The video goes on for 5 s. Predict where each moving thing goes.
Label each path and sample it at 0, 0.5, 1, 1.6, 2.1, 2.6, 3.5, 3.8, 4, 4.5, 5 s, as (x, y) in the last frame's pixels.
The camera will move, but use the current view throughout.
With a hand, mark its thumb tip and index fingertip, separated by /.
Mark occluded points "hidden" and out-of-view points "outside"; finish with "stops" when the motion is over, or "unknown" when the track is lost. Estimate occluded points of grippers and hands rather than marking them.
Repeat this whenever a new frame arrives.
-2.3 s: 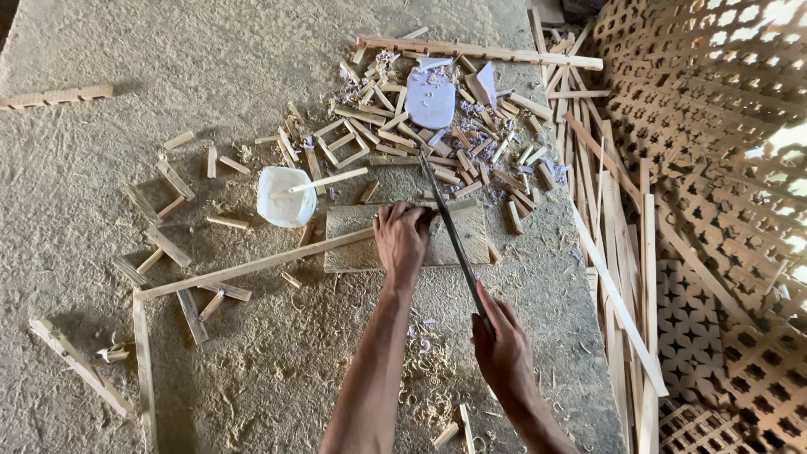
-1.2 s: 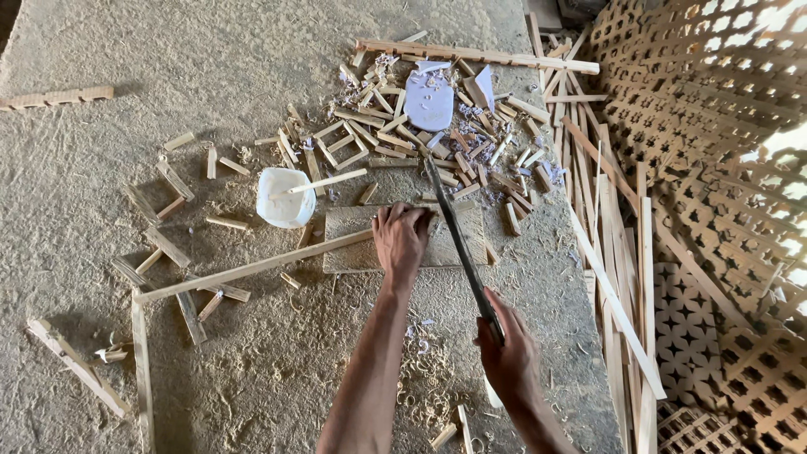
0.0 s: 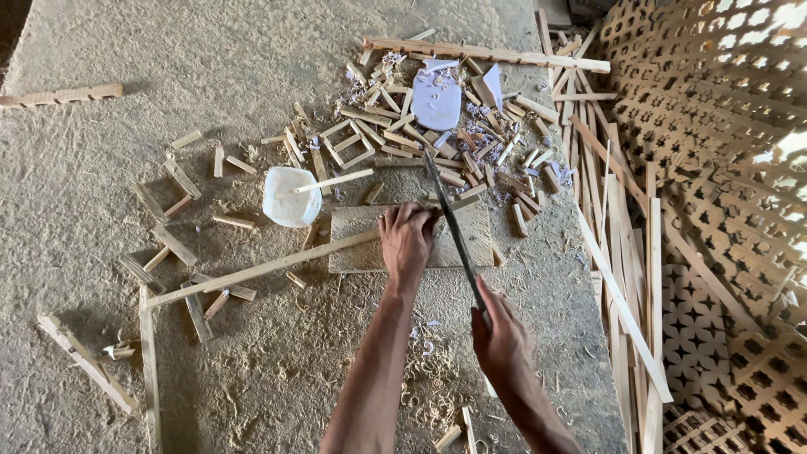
hand saw: (463, 252) (471, 266) (457, 245) (472, 271) (458, 246) (459, 259) (456, 237) (468, 224) (468, 225) (463, 253) (493, 309)
long thin wooden strip: (310, 255) (313, 257) (310, 258) (311, 256) (311, 257) (310, 257) (310, 251) (310, 251) (310, 255) (311, 256) (299, 268)
right hand: (477, 311)/(485, 278) (494, 339)/(495, 306) (468, 300)/(468, 262) (485, 333)/(498, 300) (470, 305)/(477, 270) (480, 333)/(476, 299) (460, 295)/(473, 258) (472, 277)/(486, 240) (473, 293)/(492, 252) (474, 306)/(484, 273) (512, 393)/(524, 355)

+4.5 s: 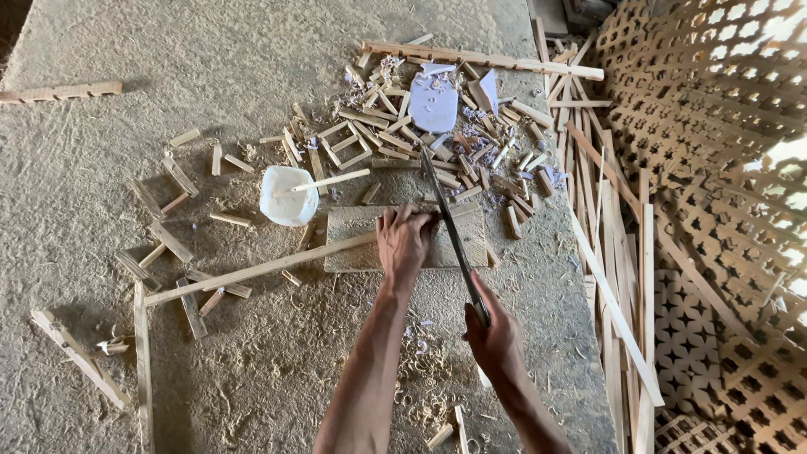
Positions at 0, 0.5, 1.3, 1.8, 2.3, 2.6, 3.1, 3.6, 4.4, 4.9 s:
hand saw: (459, 252) (489, 308) (512, 285) (464, 261) (457, 251) (456, 250) (455, 249) (460, 249) stops
long thin wooden strip: (309, 255) (297, 266) (305, 252) (326, 254) (328, 247) (326, 241) (325, 241) (328, 238) stops
left hand: (434, 224)/(433, 215) (428, 212)/(425, 208) (407, 231)/(407, 221) (434, 225)/(428, 220) (432, 224)/(428, 215) (430, 223)/(424, 211) (429, 227)/(425, 220) (430, 227)/(424, 217) (429, 226)/(427, 223) (429, 227)/(426, 224)
right hand: (469, 305)/(479, 273) (506, 391)/(518, 354) (520, 348)/(538, 318) (479, 321)/(489, 289) (469, 310)/(474, 280) (467, 308)/(470, 277) (468, 310)/(472, 279) (471, 306)/(475, 275) (469, 299)/(470, 262) (470, 299)/(472, 263)

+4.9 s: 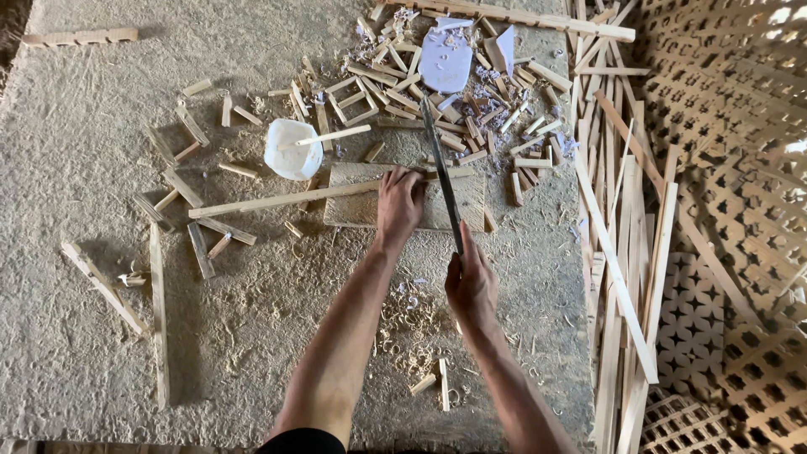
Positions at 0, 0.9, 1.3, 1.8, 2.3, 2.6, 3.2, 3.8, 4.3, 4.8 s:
hand saw: (450, 202) (443, 190) (444, 192) (442, 187) (447, 196) (443, 184) (443, 187) (446, 196) (448, 206) (452, 220)
right hand: (458, 257)/(462, 221) (450, 244)/(451, 211) (452, 253)/(452, 218) (451, 245)/(451, 211) (454, 253)/(454, 219) (449, 242)/(449, 206) (451, 247)/(450, 209) (456, 249)/(458, 217) (457, 263)/(461, 231) (462, 287)/(466, 252)

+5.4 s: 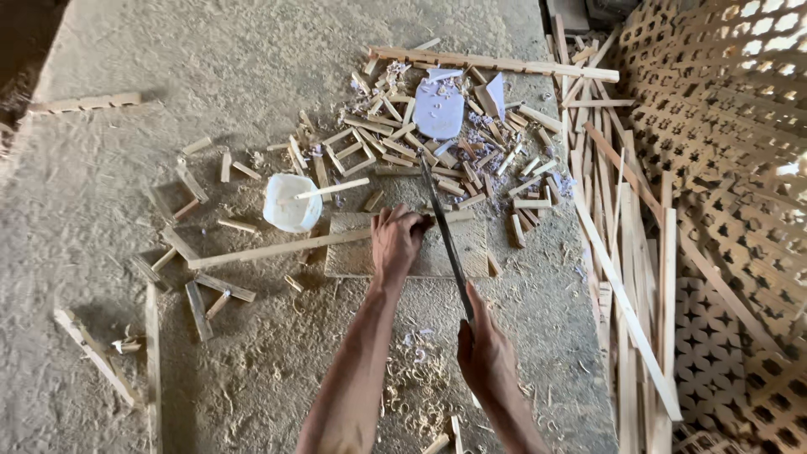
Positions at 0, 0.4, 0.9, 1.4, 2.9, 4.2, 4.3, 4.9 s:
hand saw: (453, 257) (449, 240) (445, 236) (453, 258) (447, 238) (471, 260) (466, 259) (451, 248)
right hand: (468, 324)/(470, 288) (459, 294)/(461, 263) (453, 293)/(454, 257) (464, 322)/(467, 287) (457, 291)/(460, 258) (480, 330)/(501, 287) (474, 324)/(491, 284) (469, 306)/(479, 272)

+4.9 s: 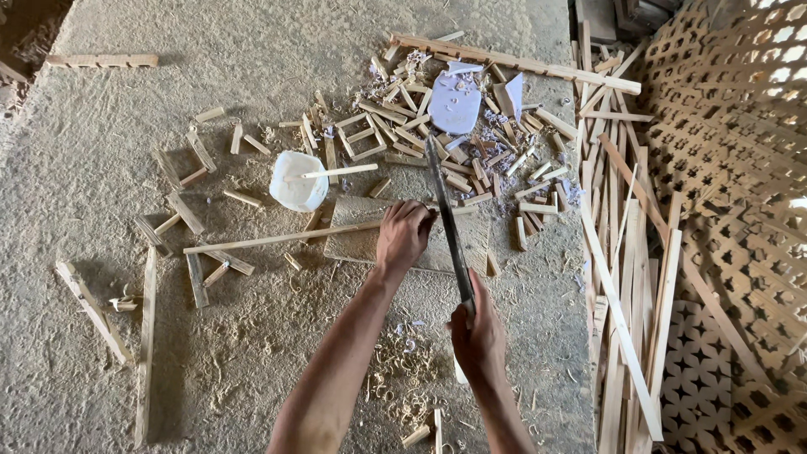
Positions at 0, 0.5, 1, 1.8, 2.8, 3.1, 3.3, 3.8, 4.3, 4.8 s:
hand saw: (454, 245) (451, 246) (451, 245) (455, 262) (452, 241) (450, 239) (457, 265) (453, 234) (452, 226) (453, 245)
right hand: (466, 304)/(480, 272) (457, 314)/(466, 279) (457, 309)/(465, 274) (458, 331)/(468, 295) (457, 298)/(466, 263) (454, 301)/(464, 263) (461, 335)/(474, 295) (456, 286)/(464, 252) (456, 280)/(459, 239) (459, 313)/(463, 271)

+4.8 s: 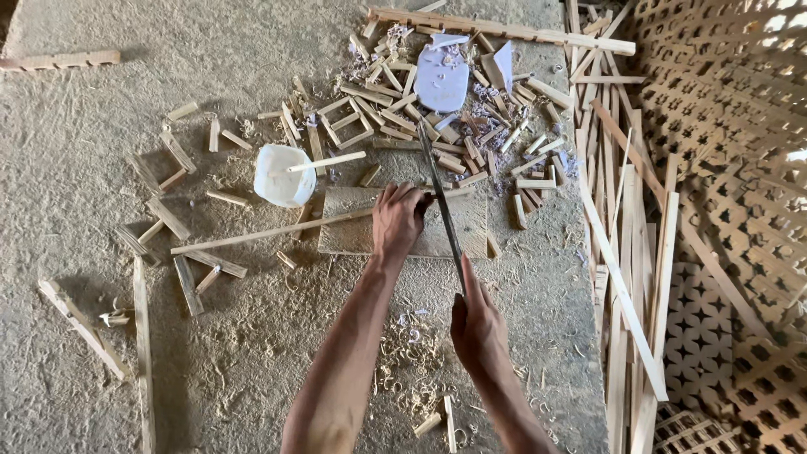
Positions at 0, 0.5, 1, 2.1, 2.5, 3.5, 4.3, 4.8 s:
hand saw: (450, 230) (441, 203) (443, 203) (457, 223) (449, 216) (447, 216) (455, 249) (446, 226)
right hand: (462, 300)/(463, 257) (452, 273)/(453, 230) (452, 269)/(459, 227) (469, 286)/(479, 252) (458, 282)/(463, 244) (460, 278)/(462, 243) (465, 325)/(470, 286) (460, 287)/(453, 240)

